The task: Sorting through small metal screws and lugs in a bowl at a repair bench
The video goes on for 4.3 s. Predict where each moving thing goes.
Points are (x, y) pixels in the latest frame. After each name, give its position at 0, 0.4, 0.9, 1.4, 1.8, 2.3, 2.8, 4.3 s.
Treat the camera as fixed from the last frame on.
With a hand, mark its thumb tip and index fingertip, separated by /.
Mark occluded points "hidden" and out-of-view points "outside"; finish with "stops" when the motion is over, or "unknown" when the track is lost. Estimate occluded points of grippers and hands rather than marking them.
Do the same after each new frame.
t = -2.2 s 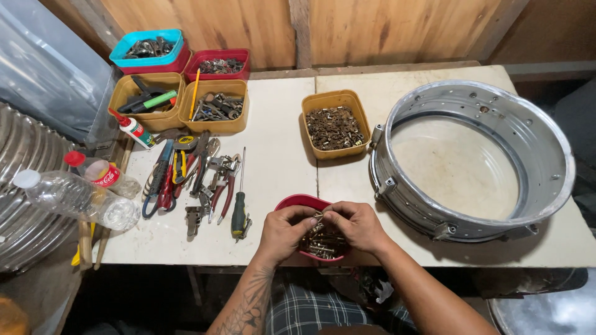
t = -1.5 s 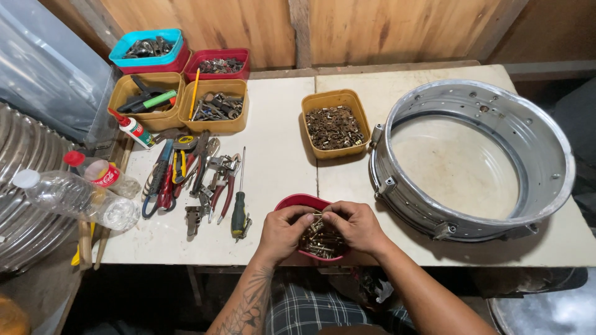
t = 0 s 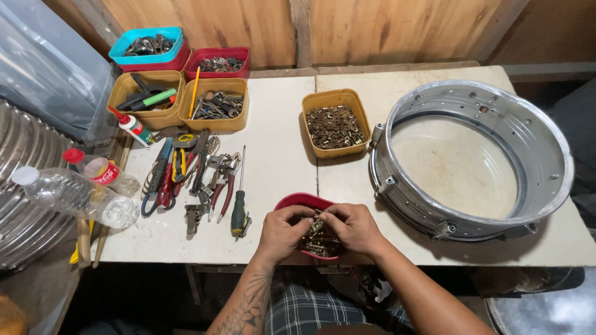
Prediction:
right hand: (321, 214)/(321, 216) (320, 213)/(321, 220) (327, 209)/(328, 224) (333, 208)/(329, 202) (320, 222)/(317, 214) (320, 225)/(316, 218) (319, 226)/(316, 220) (323, 219)/(320, 213)

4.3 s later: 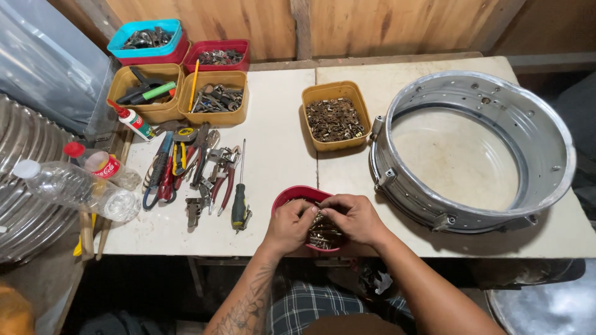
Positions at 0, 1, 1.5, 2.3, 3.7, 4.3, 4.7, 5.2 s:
red plastic bowl of screws: (308, 219) (316, 221) stops
left hand: (314, 207)/(316, 213) (340, 234)/(341, 217) (312, 228)/(301, 214) (323, 234)/(327, 216) (316, 220)/(317, 213) (296, 207)/(306, 197) (295, 209)/(306, 199) (312, 225)/(314, 225)
right hand: (323, 212)/(320, 206) (352, 226)/(352, 212) (350, 230)/(348, 216) (346, 237)/(350, 216) stops

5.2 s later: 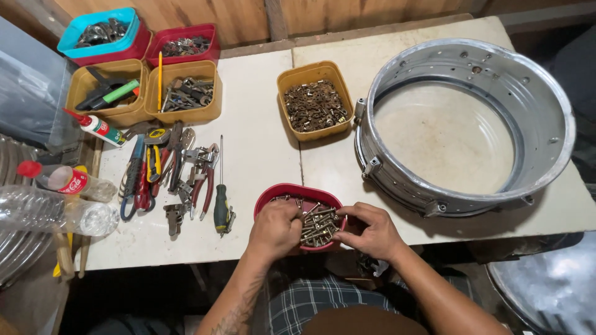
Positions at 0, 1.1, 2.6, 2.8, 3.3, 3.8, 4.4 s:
left hand: (298, 223)/(300, 222) (306, 226)/(299, 213) (326, 237)/(329, 223) (326, 233)/(323, 215) (326, 235)/(330, 223) (319, 231)/(312, 219) (323, 231)/(322, 217)
right hand: (333, 235)/(336, 213) (333, 232)/(334, 210) (342, 219)/(336, 204) (341, 219)/(335, 203) (340, 218)/(336, 203) (343, 214)/(337, 202) (343, 214)/(337, 203)

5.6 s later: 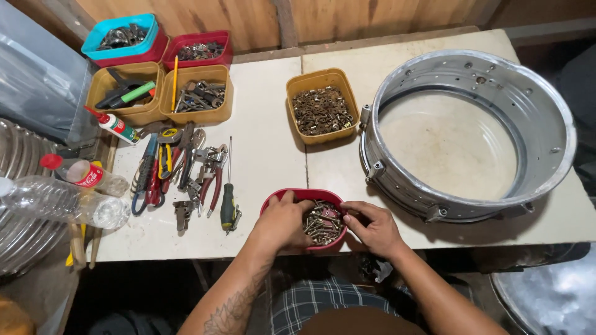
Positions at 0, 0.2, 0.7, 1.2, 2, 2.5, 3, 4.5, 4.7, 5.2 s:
red plastic bowl of screws: (304, 220) (304, 220) (304, 217) (304, 209) (306, 215) (312, 210) (313, 210) (308, 210) stops
left hand: (310, 243)/(311, 207) (310, 242)/(309, 207) (312, 227)/(305, 196) (310, 231)/(305, 195) (313, 225)/(306, 204) (306, 209)/(307, 194) (298, 212)/(305, 197) (323, 225)/(333, 190) (320, 222)/(333, 190) (322, 202)/(332, 195)
right hand: (346, 215)/(340, 205) (346, 214)/(340, 205) (338, 226)/(342, 201) (335, 227)/(338, 203) (332, 230)/(336, 212) (337, 224)/(337, 208) (340, 226)/(336, 211) (348, 220)/(338, 201) stops

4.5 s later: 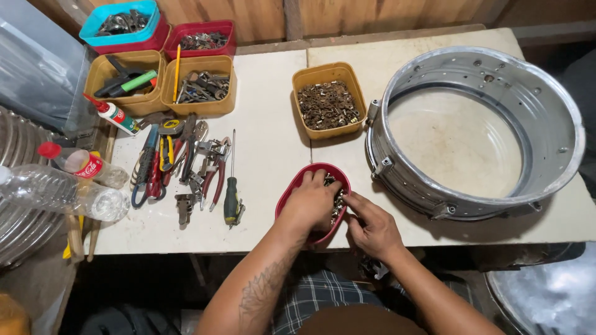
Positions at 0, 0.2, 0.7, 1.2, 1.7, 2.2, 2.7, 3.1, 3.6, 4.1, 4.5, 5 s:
handful of metal screws: hidden hidden hidden hidden (308, 194) (298, 197) (297, 199) (294, 199) (290, 198) (287, 199) (289, 196) hidden
left hand: (328, 221)/(338, 185) (325, 217)/(339, 185) (328, 197)/(338, 191) (321, 212)/(332, 193) (313, 215)/(315, 201) (308, 208)/(308, 194) (305, 208)/(305, 196) (302, 207)/(300, 196) (303, 206)/(301, 199) (304, 203)/(301, 200) (301, 199)/(301, 199) (298, 193)/(303, 192)

